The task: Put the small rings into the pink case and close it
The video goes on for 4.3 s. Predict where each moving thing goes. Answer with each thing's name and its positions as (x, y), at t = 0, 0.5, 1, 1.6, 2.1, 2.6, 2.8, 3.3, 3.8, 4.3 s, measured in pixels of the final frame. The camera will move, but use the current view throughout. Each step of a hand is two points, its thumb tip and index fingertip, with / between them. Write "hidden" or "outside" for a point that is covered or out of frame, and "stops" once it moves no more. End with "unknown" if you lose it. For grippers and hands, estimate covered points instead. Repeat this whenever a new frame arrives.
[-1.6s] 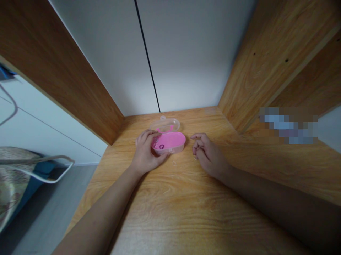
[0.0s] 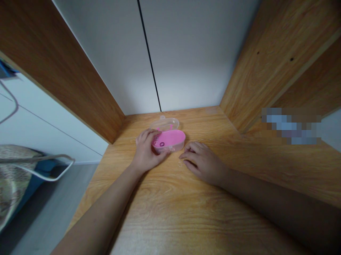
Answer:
pink oval case with clear lid: (169, 140) (169, 140) (169, 140) (169, 140) (170, 140) (169, 140) (171, 141) (175, 147) stops
small pale ring: hidden hidden hidden hidden hidden (182, 159) (186, 149) (187, 146) (187, 146) (189, 144)
left hand: (170, 151)/(162, 134) (169, 151)/(162, 134) (169, 152)/(162, 133) (169, 151)/(163, 133) (169, 152)/(162, 133) (170, 152)/(163, 134) (170, 153)/(164, 135) (174, 160)/(170, 139) stops
right hand: (185, 161)/(181, 160) (183, 161)/(183, 162) (182, 163)/(182, 163) (182, 163)/(178, 162) (182, 163)/(182, 164) (184, 159)/(182, 160) (190, 152)/(183, 151) (191, 148)/(188, 147) (192, 146)/(189, 145) (192, 145)/(189, 144)

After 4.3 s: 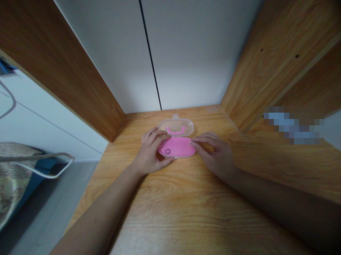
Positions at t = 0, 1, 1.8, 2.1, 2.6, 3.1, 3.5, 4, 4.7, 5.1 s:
small pale ring: (190, 143) (190, 145) (190, 146) (188, 150) stops
right hand: (193, 144)/(190, 142) (192, 145)/(191, 143) (192, 146)/(191, 145) (190, 149)/(189, 148) (190, 150)/(188, 149) (196, 152)/(187, 148) (195, 154)/(187, 150) (195, 153)/(188, 150) (196, 153)/(189, 149) (191, 148)/(193, 133)

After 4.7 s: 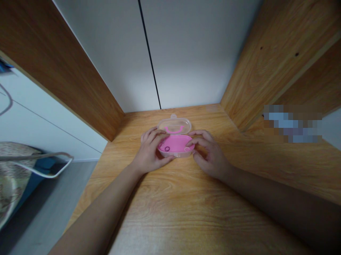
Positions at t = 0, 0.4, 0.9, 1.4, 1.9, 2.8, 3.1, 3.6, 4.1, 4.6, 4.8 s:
left hand: (174, 158)/(170, 136) (173, 157)/(170, 136) (174, 157)/(169, 136) (173, 156)/(164, 130) (172, 154)/(160, 127) (172, 155)/(171, 140) (175, 163)/(171, 142) (176, 159)/(170, 143) (176, 161)/(172, 143) stops
right hand: (195, 152)/(188, 148) (190, 147)/(192, 132) (183, 155)/(190, 126) (183, 155)/(192, 124) (184, 154)/(196, 122) (186, 152)/(179, 140) (185, 152)/(180, 141) (183, 159)/(182, 142) stops

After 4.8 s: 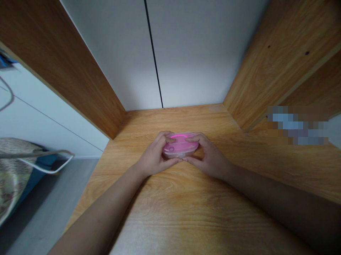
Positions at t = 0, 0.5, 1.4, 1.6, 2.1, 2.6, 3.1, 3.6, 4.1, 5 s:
left hand: (180, 162)/(175, 144) (180, 163)/(181, 139) (180, 163)/(184, 140) (182, 167)/(184, 139) (182, 163)/(184, 138) stops

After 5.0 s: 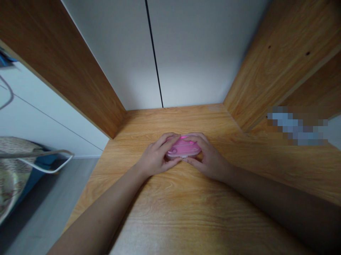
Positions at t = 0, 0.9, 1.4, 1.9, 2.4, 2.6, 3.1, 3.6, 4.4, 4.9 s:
pink oval case with clear lid: (183, 147) (183, 147) (183, 147) (183, 147) (183, 147) (183, 147) (183, 146) (182, 145) (176, 138) (151, 125)
left hand: (180, 160)/(182, 137) (180, 160)/(182, 136) (180, 160)/(182, 136) (180, 160)/(182, 137) (180, 160)/(182, 136) (180, 160)/(182, 136) (180, 160)/(182, 137) (179, 159)/(181, 135) (175, 149)/(172, 129) (155, 132)/(145, 120)
right hand: (186, 158)/(183, 140) (186, 159)/(184, 140) (186, 159)/(184, 140) (186, 159)/(184, 140) (186, 159)/(184, 140) (185, 159)/(183, 140) (186, 158)/(184, 140) (188, 156)/(184, 139) (188, 154)/(185, 133) (189, 155)/(185, 134)

